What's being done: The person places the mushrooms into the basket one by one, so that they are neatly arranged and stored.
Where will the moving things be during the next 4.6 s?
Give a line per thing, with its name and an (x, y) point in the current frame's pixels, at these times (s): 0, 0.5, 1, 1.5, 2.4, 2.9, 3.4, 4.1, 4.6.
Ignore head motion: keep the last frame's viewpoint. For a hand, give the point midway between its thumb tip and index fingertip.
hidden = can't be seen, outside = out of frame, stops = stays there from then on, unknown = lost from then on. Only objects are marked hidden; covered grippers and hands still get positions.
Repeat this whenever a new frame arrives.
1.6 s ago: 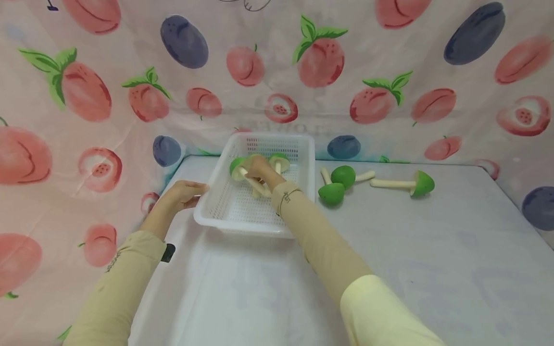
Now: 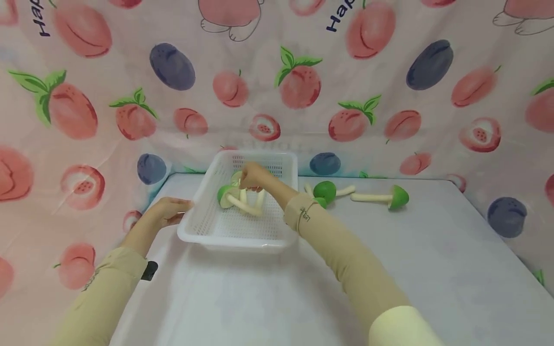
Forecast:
right hand: (243, 188) (273, 178) (318, 178) (347, 189) (366, 189) (367, 195) (376, 187) (390, 191) (394, 193)

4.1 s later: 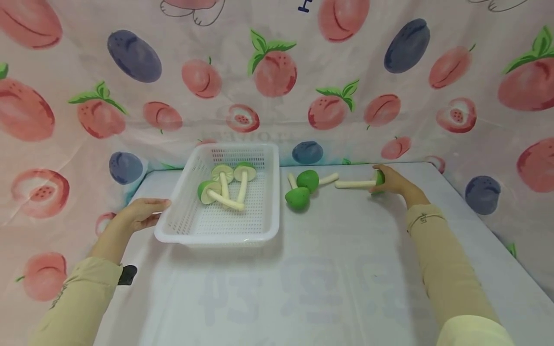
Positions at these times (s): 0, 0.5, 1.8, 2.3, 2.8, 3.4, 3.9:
green-capped toy mushroom: (366, 183) (366, 182) (357, 167) (334, 160) (311, 159) (296, 164) (267, 175)
right hand: (372, 178) (376, 180) (368, 162) (348, 156) (327, 154) (310, 156) (286, 161)

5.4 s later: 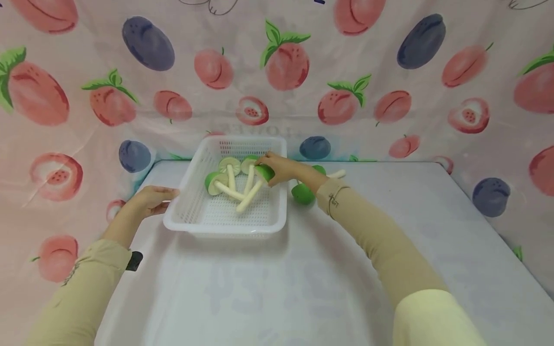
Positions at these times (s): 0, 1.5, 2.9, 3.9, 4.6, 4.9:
right hand: (263, 176) (266, 172) (310, 170) (325, 170) (318, 170) (314, 171)

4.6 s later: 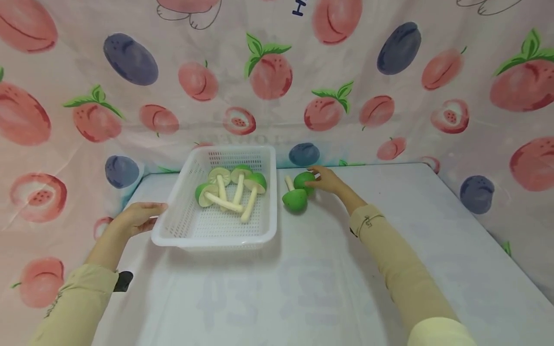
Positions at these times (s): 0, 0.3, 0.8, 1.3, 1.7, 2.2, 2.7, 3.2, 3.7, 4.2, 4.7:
green-capped toy mushroom: (308, 182) (307, 182) (307, 180) (308, 178) (312, 185) (314, 185) (315, 181) (313, 172) (299, 166) (271, 166) (246, 177)
right hand: (307, 176) (303, 177) (304, 175) (305, 172) (309, 178) (314, 185) (314, 181) (314, 171) (299, 165) (272, 165) (242, 180)

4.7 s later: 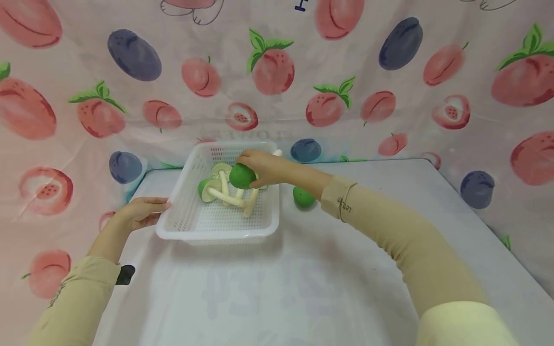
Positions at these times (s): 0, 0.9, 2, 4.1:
green-capped toy mushroom: (248, 172) (211, 204) (206, 219) (211, 218)
right hand: (245, 175) (205, 210) (205, 224) (302, 193)

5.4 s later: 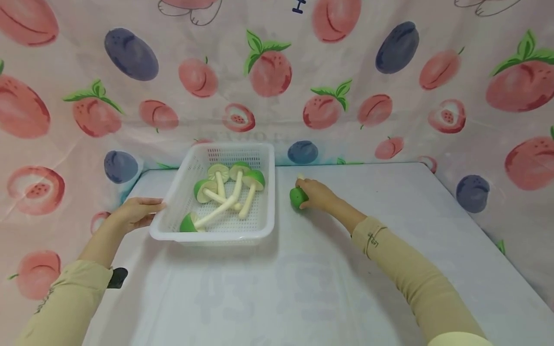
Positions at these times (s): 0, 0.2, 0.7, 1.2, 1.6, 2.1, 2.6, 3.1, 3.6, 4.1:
green-capped toy mushroom: (299, 194) (299, 193) (297, 186) (296, 176) (290, 169) (269, 176) (249, 195) (242, 213) (242, 219) hidden
right hand: (300, 199) (299, 198) (298, 189) (296, 179) (292, 172) (271, 180) (252, 199) (244, 219) (247, 226) unknown

